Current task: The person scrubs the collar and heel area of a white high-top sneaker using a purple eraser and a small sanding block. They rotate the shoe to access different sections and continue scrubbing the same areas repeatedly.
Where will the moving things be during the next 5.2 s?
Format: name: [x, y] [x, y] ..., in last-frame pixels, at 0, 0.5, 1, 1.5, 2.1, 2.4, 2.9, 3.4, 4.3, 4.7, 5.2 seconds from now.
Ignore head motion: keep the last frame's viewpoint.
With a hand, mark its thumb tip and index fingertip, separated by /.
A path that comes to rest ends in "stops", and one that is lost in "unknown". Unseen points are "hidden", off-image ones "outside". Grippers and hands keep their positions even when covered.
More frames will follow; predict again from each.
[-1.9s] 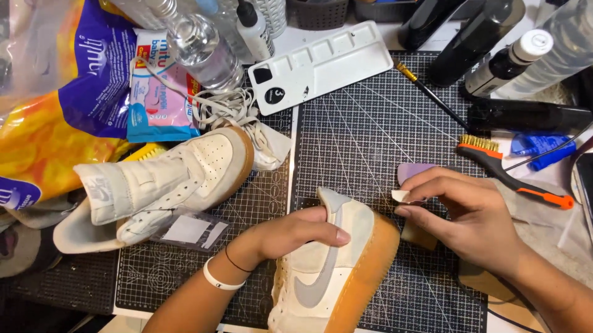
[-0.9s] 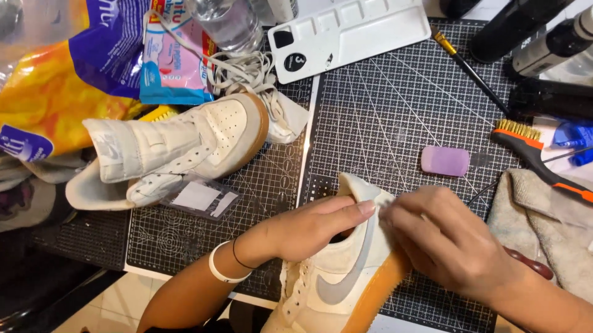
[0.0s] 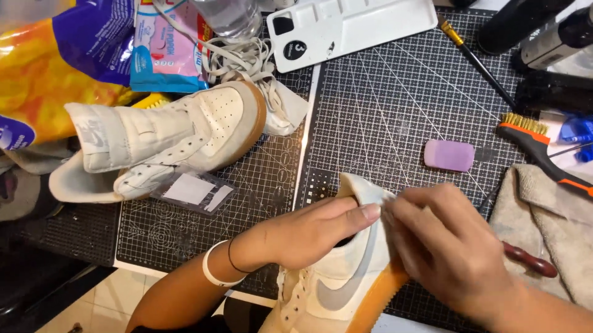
white sneaker with grey swoosh and gum sole: [345, 266] [345, 266] [347, 263] [349, 264] [345, 262] [338, 264] [336, 261] [332, 256] [335, 262] [331, 260] [327, 259]
small folded piece of sandpaper: [386, 203] [391, 198] [384, 199] [387, 196] [381, 197] [378, 206] [370, 231] [369, 207] [371, 229] [367, 234] [367, 239]
left hand: [378, 205]/[389, 225] [378, 206]/[376, 235] [380, 204]/[382, 231] [380, 207]/[371, 237] [376, 202]/[397, 218] [374, 204]/[396, 216] [368, 204]/[359, 235] [364, 199]/[366, 229] [366, 205]/[377, 233] [361, 202]/[351, 230] [359, 200]/[331, 223]
right hand: [389, 214]/[391, 203] [396, 207]/[395, 195] [393, 210]/[392, 197] [392, 217]/[394, 202] [385, 219]/[386, 200] [383, 229]/[386, 212] [382, 264]/[376, 234] [377, 257]/[375, 226] [374, 246]/[377, 227] [380, 271]/[366, 247] [390, 282]/[367, 256]

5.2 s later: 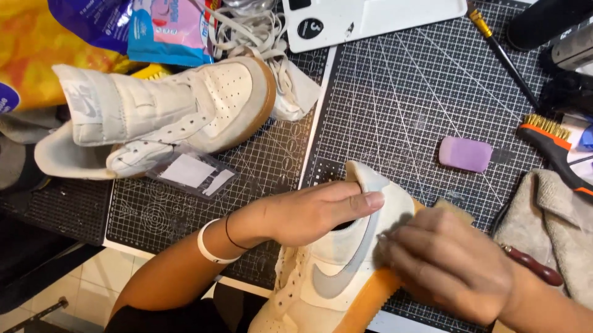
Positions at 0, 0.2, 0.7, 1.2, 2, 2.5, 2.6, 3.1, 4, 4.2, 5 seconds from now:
white sneaker with grey swoosh and gum sole: [341, 257] [339, 258] [339, 261] [343, 258] [344, 258] [344, 258] [341, 257] [340, 258] [341, 258] [347, 259] [356, 252]
small folded piece of sandpaper: [383, 238] [373, 253] [374, 257] [371, 253] [375, 247] [379, 247] [389, 252] [382, 246] [380, 240] [396, 216] [400, 241]
left hand: [382, 196]/[346, 218] [381, 198]/[347, 225] [383, 199]/[344, 220] [385, 197]/[353, 221] [387, 197]/[357, 221] [385, 198]/[360, 224] [383, 198]/[351, 221] [383, 196]/[368, 230] [385, 195]/[373, 231] [388, 196]/[361, 226] [393, 191]/[365, 218]
right hand: [405, 285]/[381, 256] [387, 288]/[376, 268] [387, 288]/[377, 264] [386, 286]/[378, 268] [393, 276]/[381, 255] [398, 275]/[384, 255] [416, 285]/[389, 257] [406, 294]/[385, 256] [398, 267]/[381, 244] [399, 258]/[396, 237] [415, 265]/[403, 250]

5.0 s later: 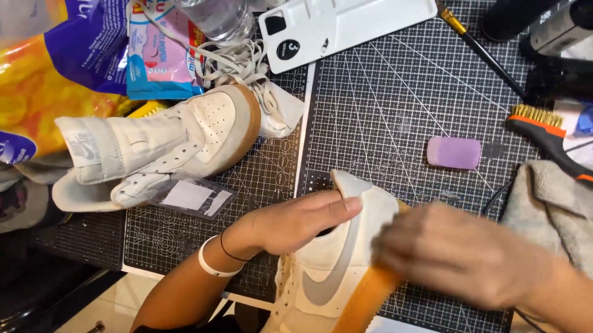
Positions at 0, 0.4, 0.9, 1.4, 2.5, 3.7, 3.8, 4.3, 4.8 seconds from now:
small folded piece of sandpaper: [376, 248] [385, 228] [388, 217] [389, 220] [380, 248] [372, 248] [384, 219] [379, 209] [366, 237]
left hand: [362, 200]/[341, 228] [362, 199]/[352, 230] [362, 200]/[379, 224] [364, 201]/[363, 231] [367, 200]/[336, 223] [365, 205]/[335, 224] [366, 202]/[358, 229] [366, 202]/[373, 221] [364, 202]/[379, 226]
right hand: [392, 271]/[378, 257] [399, 262]/[384, 241] [397, 254]/[387, 233] [395, 259]/[388, 236] [400, 259]/[384, 243] [392, 265]/[378, 243] [383, 248]/[382, 231] [386, 240]/[378, 220] [381, 254]/[368, 228]

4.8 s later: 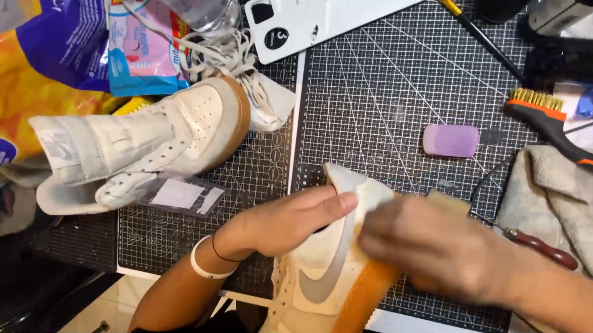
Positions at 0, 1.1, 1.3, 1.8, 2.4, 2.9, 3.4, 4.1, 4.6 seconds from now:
white sneaker with grey swoosh and gum sole: [329, 259] [326, 261] [327, 261] [317, 267] [309, 272] [329, 267] [339, 262] [333, 262] outside
small folded piece of sandpaper: [359, 233] [353, 252] [359, 253] [354, 261] [353, 241] [378, 237] [377, 236] [373, 229] [433, 194]
left hand: [357, 197]/[374, 220] [354, 196]/[330, 220] [354, 196]/[327, 220] [349, 200]/[325, 226] [339, 207]/[361, 224] [357, 204]/[359, 235] [363, 200]/[335, 224] [362, 201]/[361, 227] [297, 318]/outside
right hand: [376, 250]/[362, 223] [380, 280]/[358, 250] [381, 289]/[363, 252] [378, 292]/[359, 267] [360, 251]/[360, 229] [399, 259]/[385, 235] [391, 250]/[402, 259] [390, 241]/[380, 219] [438, 201]/[434, 200]

